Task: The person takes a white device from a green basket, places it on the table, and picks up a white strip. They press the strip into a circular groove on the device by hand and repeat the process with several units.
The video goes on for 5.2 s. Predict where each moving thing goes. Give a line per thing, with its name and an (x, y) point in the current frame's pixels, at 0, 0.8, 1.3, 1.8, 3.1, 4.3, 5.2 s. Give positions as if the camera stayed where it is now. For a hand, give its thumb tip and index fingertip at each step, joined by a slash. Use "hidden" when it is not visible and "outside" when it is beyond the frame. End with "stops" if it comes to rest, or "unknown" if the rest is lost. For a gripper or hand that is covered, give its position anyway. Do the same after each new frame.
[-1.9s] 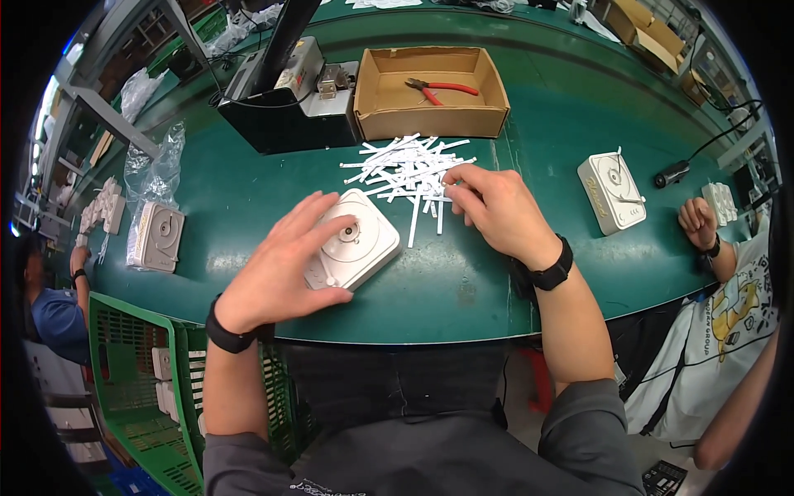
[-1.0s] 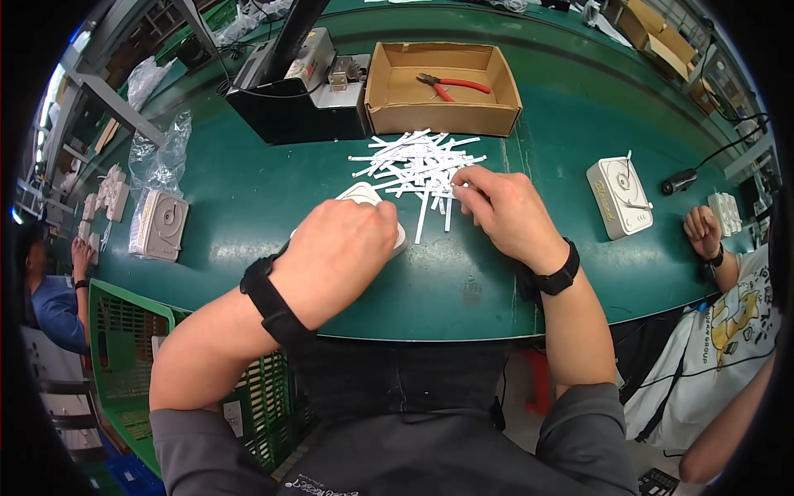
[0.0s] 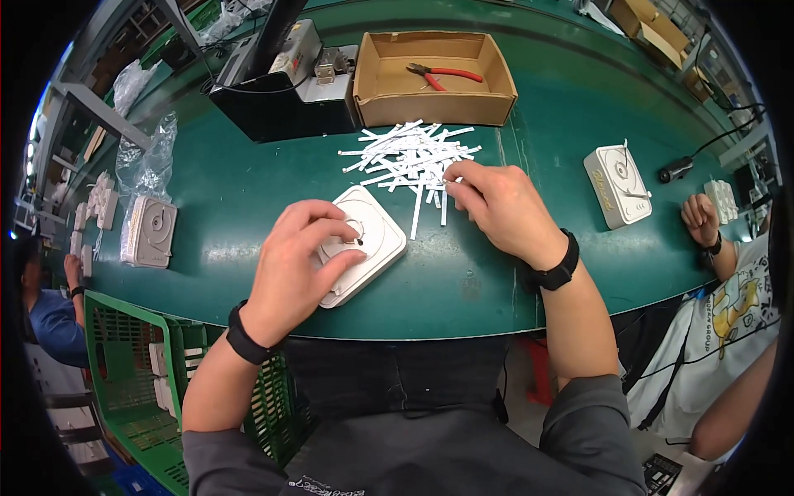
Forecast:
white square turntable-style device: (356, 246) (398, 222) (407, 222) (408, 227) (409, 225) (408, 226) (410, 235)
thin white strip: (449, 180) (436, 178) (413, 187) (413, 192) (414, 205) (403, 204) (402, 215)
left hand: (346, 249)/(340, 227) (403, 209)/(405, 202) (405, 215)/(405, 210) (406, 222)/(403, 215) (402, 217)/(398, 215) (406, 212)/(398, 212) (412, 223)/(406, 222)
right hand: (452, 184)/(451, 180) (448, 188)/(444, 189) (435, 203)/(431, 197) (432, 209)/(430, 202) (435, 217)/(441, 216) (434, 217)/(434, 212) (438, 231)/(437, 226)

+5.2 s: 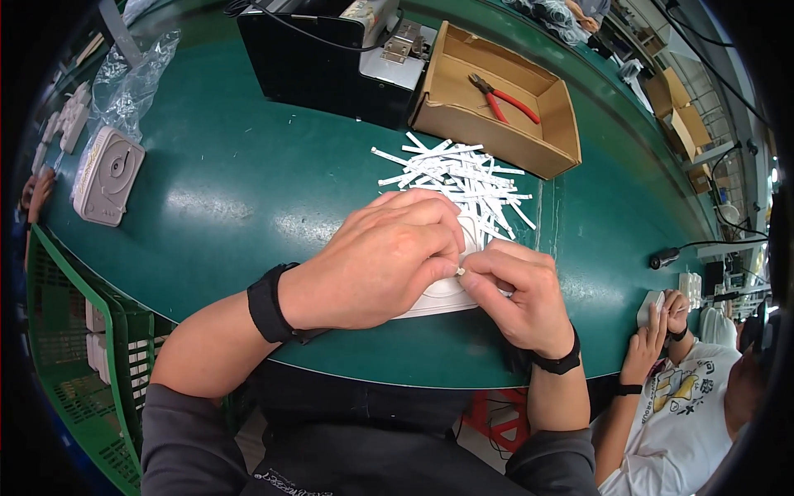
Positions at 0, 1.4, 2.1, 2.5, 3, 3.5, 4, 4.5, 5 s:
white square turntable-style device: (442, 280) (526, 319) (617, 270) stops
white square turntable-style device: (108, 176) (108, 176) (108, 176) (108, 176) (130, 180) (435, 299) (461, 326) (460, 315) (449, 312)
thin white strip: (463, 272) (570, 303) (644, 229) stops
thin white strip: hidden hidden (490, 286) (501, 253) (517, 240) (494, 239) (479, 265) (494, 249) (495, 247)
left hand: (445, 265)/(439, 263) (392, 166)/(375, 166) (378, 189)/(369, 176) (172, 120)/(153, 111) (133, 141)/(122, 142) (411, 227)/(402, 188) (464, 269)/(472, 249) (446, 263)/(451, 237) (445, 271)/(450, 258)
right hand: (468, 280)/(467, 274) (580, 302)/(585, 298) (499, 288)/(504, 282) (501, 233)/(487, 227) (519, 251)/(510, 248) (493, 261)/(481, 245) (484, 285)/(473, 265) (497, 261)/(488, 250) (506, 255)/(495, 244)

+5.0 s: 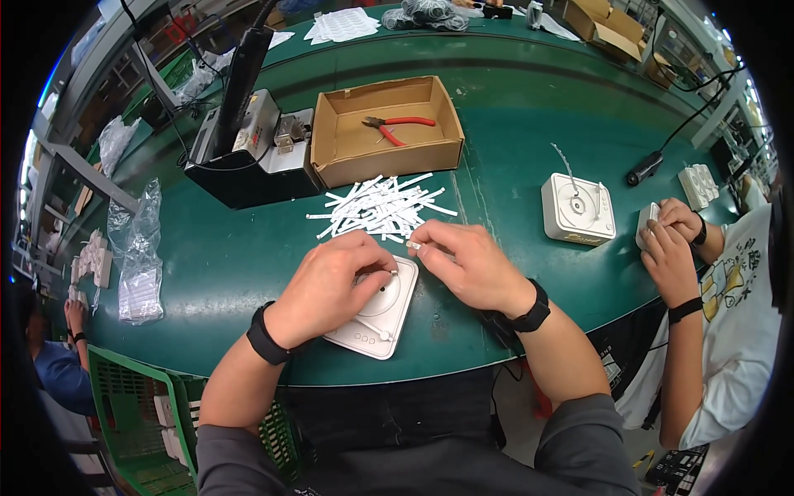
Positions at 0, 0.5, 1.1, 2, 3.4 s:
thin white strip: (413, 247) (410, 267) (411, 273) (412, 282) (410, 282)
left hand: (384, 281)/(385, 270) (385, 280)/(390, 275) (397, 288)/(399, 284) stops
right hand: (423, 249)/(415, 244) (419, 269)/(411, 261) (423, 276)/(413, 267) (436, 286)/(418, 275) (420, 290)/(412, 281)

